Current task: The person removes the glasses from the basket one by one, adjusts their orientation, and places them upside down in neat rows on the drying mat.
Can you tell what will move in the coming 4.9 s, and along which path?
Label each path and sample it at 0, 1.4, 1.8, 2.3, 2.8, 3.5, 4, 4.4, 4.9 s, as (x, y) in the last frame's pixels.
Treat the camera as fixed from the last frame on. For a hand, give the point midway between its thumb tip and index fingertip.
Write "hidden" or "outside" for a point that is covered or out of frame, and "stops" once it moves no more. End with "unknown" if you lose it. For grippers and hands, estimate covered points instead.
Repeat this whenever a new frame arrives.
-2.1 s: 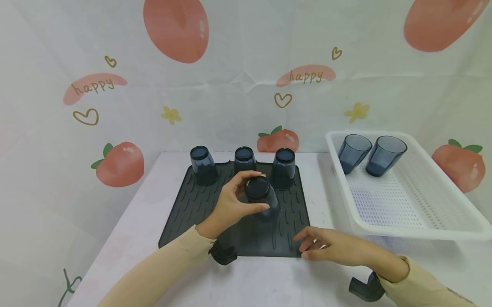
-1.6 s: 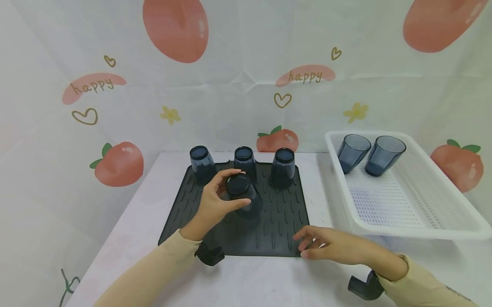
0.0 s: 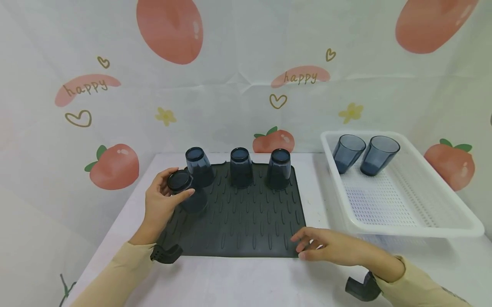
left hand: (181, 181) (185, 185) (186, 185) (185, 185) (185, 186) (180, 178) (180, 167) (206, 181) (238, 210)

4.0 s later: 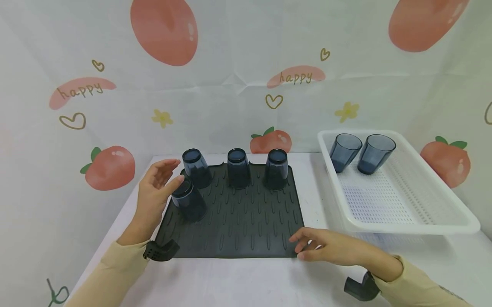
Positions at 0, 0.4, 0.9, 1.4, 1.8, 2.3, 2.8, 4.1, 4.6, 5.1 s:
left hand: (176, 169) (203, 182) (235, 211) (252, 232) (257, 245) stops
right hand: (293, 252) (293, 253) (292, 253) (291, 252) (291, 251) (295, 238) (317, 173) (383, 113) (385, 127) (383, 137)

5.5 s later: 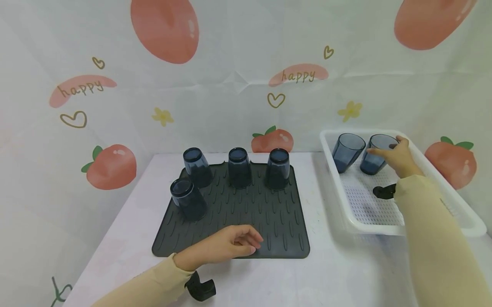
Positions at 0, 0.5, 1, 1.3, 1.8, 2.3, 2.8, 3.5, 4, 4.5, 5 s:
blue translucent drinking glass: (378, 154) (378, 155) (378, 154) (378, 155) (378, 158) (384, 160) (391, 156) (388, 151) (389, 143) (385, 136) (366, 137)
right hand: (386, 141) (385, 142) (386, 142) (386, 143) (384, 146) (389, 147) (399, 143) (395, 136) (399, 128) (400, 122) (385, 127)

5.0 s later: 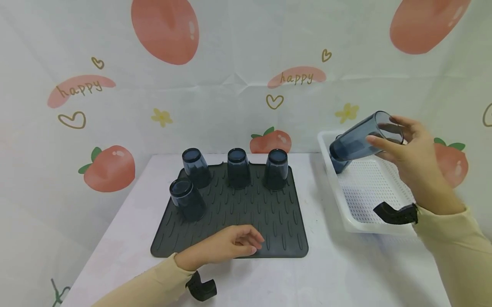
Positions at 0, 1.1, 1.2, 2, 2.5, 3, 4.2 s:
blue translucent drinking glass: (364, 137) (326, 162) (324, 166) (310, 188) (306, 198) (301, 201) (293, 204)
left hand: (258, 248) (258, 249) (258, 249) (259, 242) (259, 222) (263, 206) (279, 211)
right hand: (381, 128) (339, 153) (335, 156) (319, 181) (315, 190) (312, 194) (304, 197)

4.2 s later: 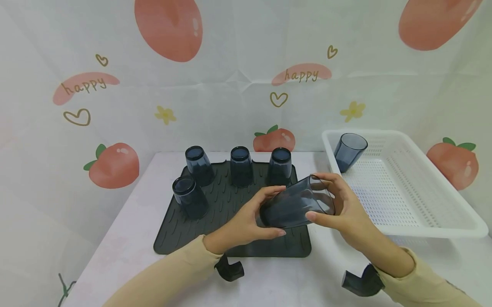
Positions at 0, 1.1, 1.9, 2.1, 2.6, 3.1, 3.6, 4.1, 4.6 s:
blue translucent drinking glass: (297, 204) (292, 203) (286, 204) (282, 203) (275, 209) (272, 210) (267, 210) (263, 208) (259, 204)
left hand: (281, 211) (277, 210) (268, 209) (265, 207) (261, 207) (260, 207) (257, 204) (257, 202) (252, 194)
right hand: (308, 196) (304, 195) (303, 200) (306, 197) (313, 188) (313, 191) (307, 207) (297, 236) (292, 255)

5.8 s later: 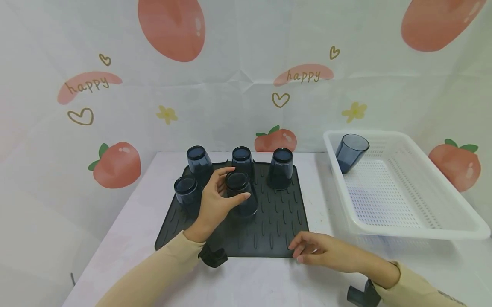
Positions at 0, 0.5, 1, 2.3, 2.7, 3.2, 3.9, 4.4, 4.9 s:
blue translucent drinking glass: (241, 194) (240, 199) (242, 203) (242, 207) stops
left hand: (239, 182) (239, 187) (241, 192) stops

